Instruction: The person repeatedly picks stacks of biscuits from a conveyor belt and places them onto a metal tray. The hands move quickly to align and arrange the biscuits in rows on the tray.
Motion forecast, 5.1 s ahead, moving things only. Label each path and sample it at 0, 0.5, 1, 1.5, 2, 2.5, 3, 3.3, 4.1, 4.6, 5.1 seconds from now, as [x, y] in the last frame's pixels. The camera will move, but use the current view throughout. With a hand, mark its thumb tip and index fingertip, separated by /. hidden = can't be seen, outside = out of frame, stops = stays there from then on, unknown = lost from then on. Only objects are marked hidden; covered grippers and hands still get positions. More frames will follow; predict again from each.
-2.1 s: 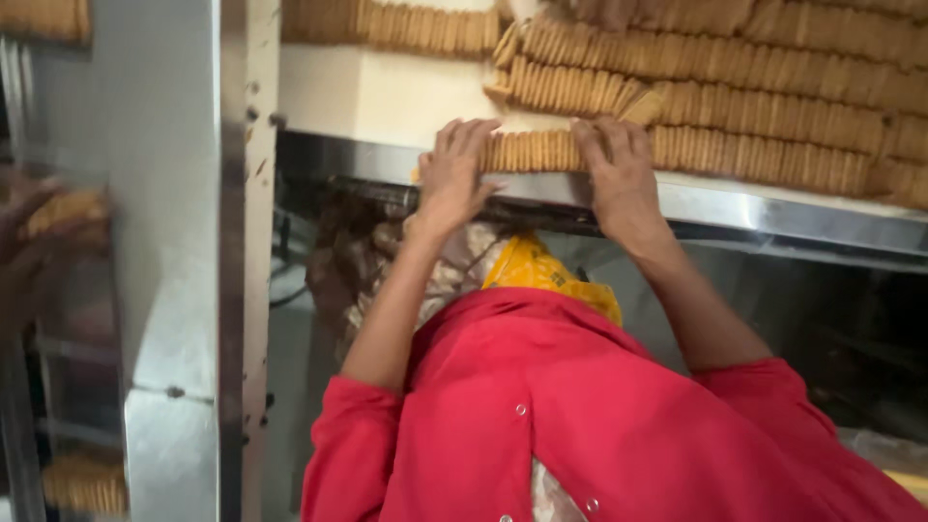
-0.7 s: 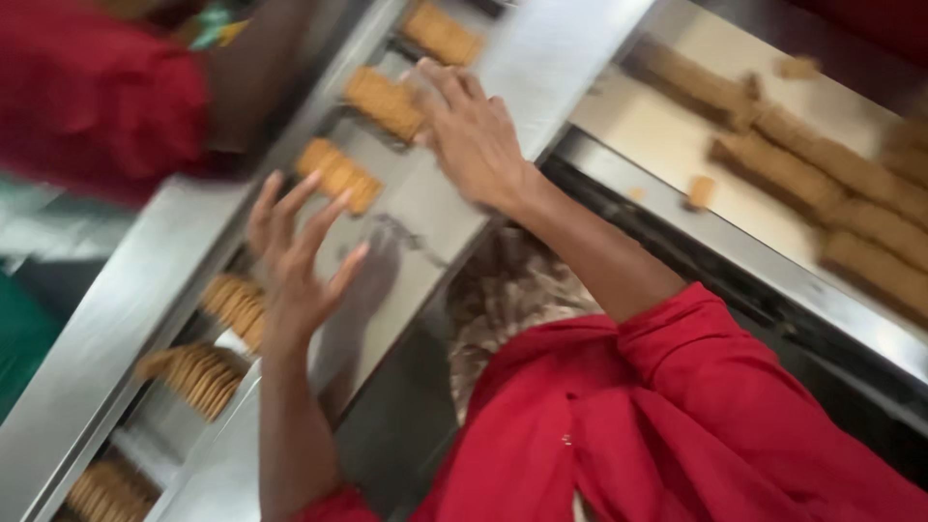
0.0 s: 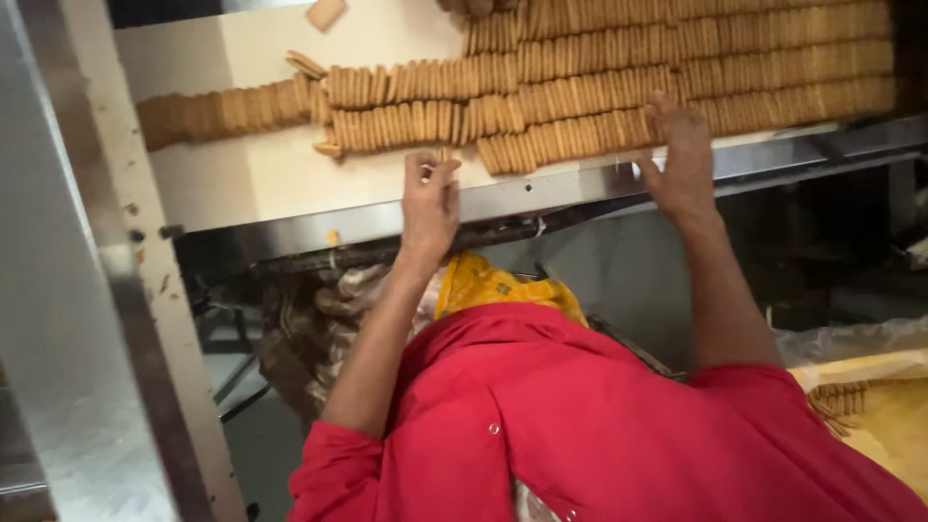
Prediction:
stack of biscuits: [522, 149] [495, 187] [470, 187] [88, 441] outside outside outside outside hidden hidden hidden
stack of biscuits: [609, 133] [575, 167] [541, 168] [228, 327] outside [37, 513] [37, 513] [37, 513] hidden hidden hidden
stack of biscuits: hidden hidden hidden hidden hidden hidden [195, 225] [195, 225] [318, 188] [287, 184] [259, 215]
stack of biscuits: hidden hidden hidden hidden hidden hidden [297, 214] [297, 214] [410, 159] [366, 161] [329, 175]
left hand: [451, 191]/[459, 162] [493, 217]/[488, 156] [526, 203]/[507, 155] [201, 394]/[118, 371] [78, 484]/[35, 449] outside [247, 269]/[219, 240] [281, 200]/[251, 171] [366, 203]/[337, 144] [356, 202]/[329, 152] [357, 190]/[321, 160]
right hand: [626, 155]/[648, 108] [612, 179]/[597, 136] [528, 196]/[518, 149] [258, 351]/[188, 329] outside [84, 416]/outside [376, 304]/[352, 281] [425, 205]/[431, 158] [460, 175]/[447, 113] [425, 160]/[389, 118] [361, 191]/[336, 142]

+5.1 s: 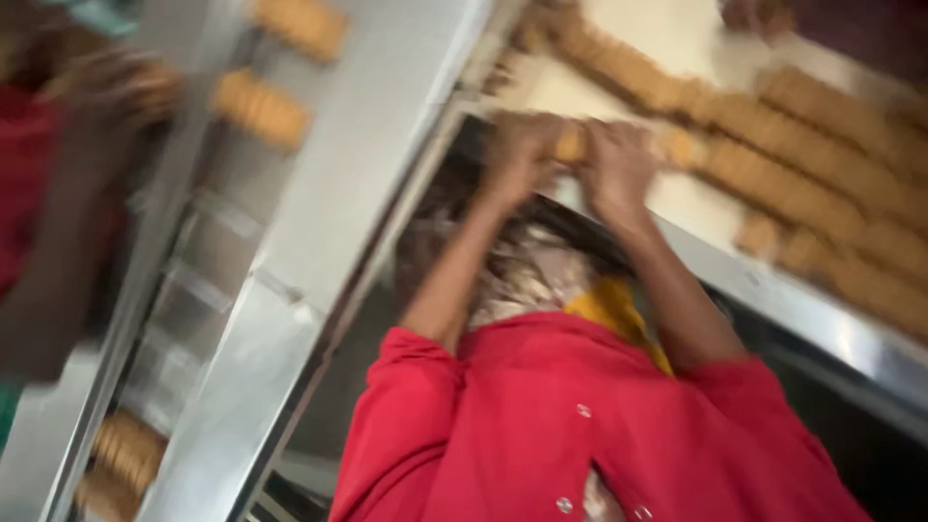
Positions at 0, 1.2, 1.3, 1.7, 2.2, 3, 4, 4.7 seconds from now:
stack of biscuits: [534, 138] [130, 218] [130, 218] hidden hidden hidden hidden hidden
stack of biscuits: [602, 145] [173, 128] [173, 128] hidden hidden hidden hidden hidden
stack of biscuits: hidden hidden hidden [696, 295] [680, 286] [611, 281] [601, 277] [599, 283]
stack of biscuits: hidden hidden hidden hidden [745, 317] [745, 317] [675, 319] [669, 326]
left hand: [572, 168]/[568, 127] [222, 264]/[212, 219] [326, 299]/[335, 273] [608, 305]/[625, 264] [643, 306]/[682, 268] [623, 323]/[645, 265] [605, 312]/[626, 265] [601, 315]/[625, 261]
right hand: [569, 171]/[585, 121] [314, 217]/[279, 171] [393, 268]/[377, 230] [676, 308]/[700, 287] [717, 325]/[772, 297] [734, 353]/[749, 311] [687, 344]/[716, 318] [664, 347]/[695, 319]

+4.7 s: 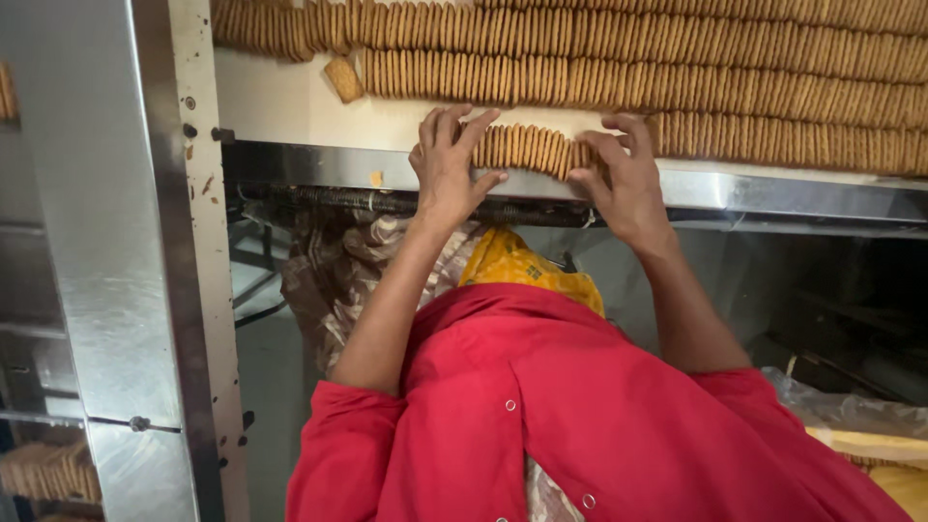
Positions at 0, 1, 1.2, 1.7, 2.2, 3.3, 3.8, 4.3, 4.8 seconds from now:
stack of biscuits: [471, 145] [359, 154] [8, 271] outside outside hidden hidden hidden hidden
stack of biscuits: [558, 155] [448, 154] [154, 198] outside outside hidden hidden hidden hidden
stack of biscuits: hidden hidden hidden hidden [287, 73] [251, 158] outside outside outside
stack of biscuits: hidden hidden hidden hidden [401, 92] [371, 110] [70, 281] outside outside
left hand: [505, 181]/[495, 113] [453, 163]/[435, 95] [222, 216]/[140, 162] [34, 425]/outside [161, 388]/[119, 362] [299, 158]/[260, 108] [2, 442]/outside outside [243, 223]/[211, 191]
right hand: [573, 181]/[587, 138] [457, 164]/[445, 104] [254, 194]/[187, 145] outside [323, 185]/[296, 140] [355, 145]/[339, 88] [126, 312]/[52, 270] outside [388, 265]/[376, 245]

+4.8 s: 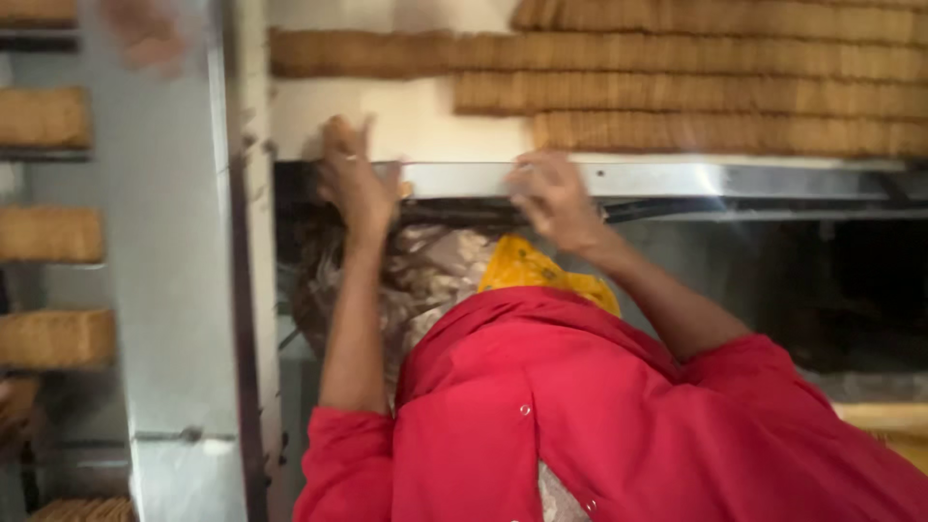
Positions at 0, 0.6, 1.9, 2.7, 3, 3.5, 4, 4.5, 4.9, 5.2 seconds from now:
stack of biscuits: [577, 130] [614, 143] [11, 441] [103, 398] [103, 398] hidden hidden hidden hidden hidden
stack of biscuits: [667, 133] [701, 152] [192, 323] [104, 196] [104, 196] hidden hidden hidden hidden hidden
stack of biscuits: hidden hidden hidden [498, 82] [498, 82] [492, 128] [432, 143] [139, 323] [74, 365] [68, 297]
stack of biscuits: hidden hidden hidden [601, 92] [601, 92] [589, 121] [511, 122] [375, 166] [88, 223] [62, 196]
left hand: [384, 164]/[366, 130] [543, 163]/[569, 123] [142, 391]/[67, 370] [311, 349]/[299, 316] [460, 164]/[450, 121] [495, 176]/[496, 114] [497, 154]/[470, 107] [253, 285]/[198, 263] [154, 373]/[126, 331] [126, 406]/[79, 382]
right hand: [520, 198]/[515, 175] [723, 179]/[728, 128] [259, 326]/[188, 311] [334, 246]/[290, 225] [527, 195]/[521, 162] [600, 147]/[591, 98] [500, 152]/[513, 109] [402, 195]/[375, 145] [114, 263]/[55, 223] [180, 232]/[120, 199]

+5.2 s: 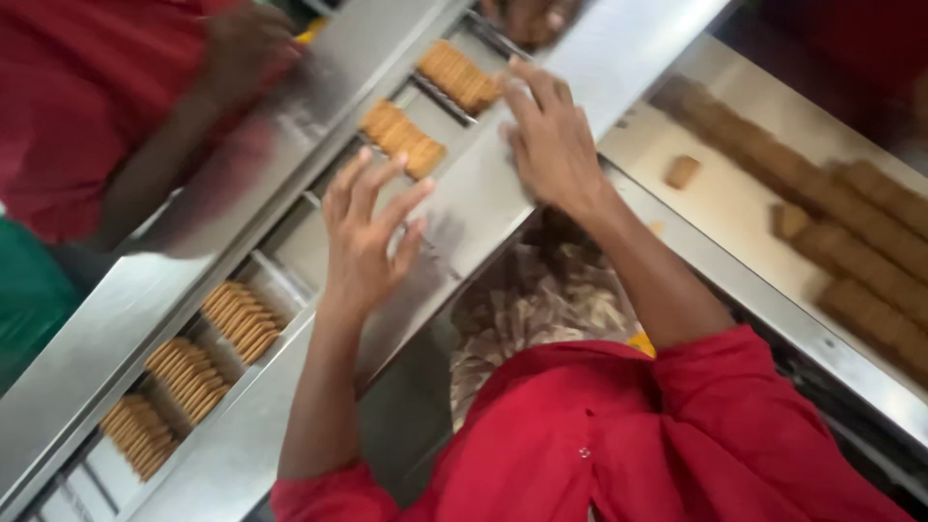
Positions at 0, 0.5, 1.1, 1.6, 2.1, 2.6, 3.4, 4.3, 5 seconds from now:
stack of biscuits: hidden [819, 291] [853, 327] [832, 328] [795, 285] [581, 186] [380, 112] hidden hidden
stack of biscuits: hidden [910, 334] outside outside [863, 321] [681, 215] [442, 40] hidden hidden
stack of biscuits: hidden hidden hidden hidden hidden hidden hidden [678, 207] [631, 220]
stack of biscuits: hidden hidden hidden hidden hidden hidden hidden [781, 256] [694, 249]
left hand: [427, 226]/[433, 188] [619, 201]/[631, 175] [779, 321]/[838, 303] [805, 372]/[840, 329] [794, 330]/[820, 290] [632, 227]/[630, 172] [472, 271]/[489, 219] [594, 214]/[616, 190] [606, 227]/[636, 192]
right hand: [505, 134]/[502, 89] [759, 330]/[777, 311] [927, 414]/outside [901, 420]/outside [793, 337]/[827, 304] [643, 234]/[660, 188] [585, 202]/[588, 172] [764, 284]/[803, 249] [704, 262]/[704, 223]

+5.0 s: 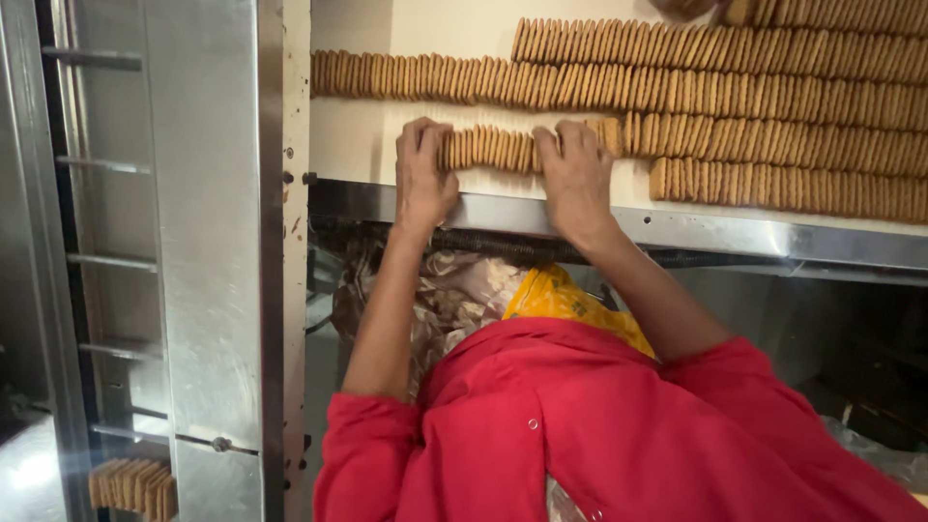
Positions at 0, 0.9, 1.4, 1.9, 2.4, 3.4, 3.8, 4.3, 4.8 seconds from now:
stack of biscuits: [464, 146] [472, 117] [476, 108] [7, 242] outside hidden hidden hidden hidden
stack of biscuits: [544, 152] [556, 124] [573, 103] [286, 88] [39, 31] hidden hidden hidden hidden
stack of biscuits: hidden hidden hidden hidden hidden [559, 219] [524, 216] [519, 203] outside
stack of biscuits: hidden hidden hidden hidden hidden [661, 243] [614, 238] [592, 209] [77, 227]
left hand: [447, 162]/[455, 111] [492, 165]/[493, 95] [517, 132]/[511, 79] [99, 252]/[39, 202] [47, 223]/[2, 187] [525, 234]/[545, 192] [540, 254]/[544, 193] [564, 229]/[568, 173] [68, 315]/outside
right hand: [560, 162]/[543, 118] [590, 148]/[559, 86] [546, 125]/[566, 88] [290, 135]/[243, 73] [89, 50]/outside [683, 269]/[720, 219] [631, 264]/[617, 214] [567, 232]/[584, 189] [118, 274]/[29, 234]

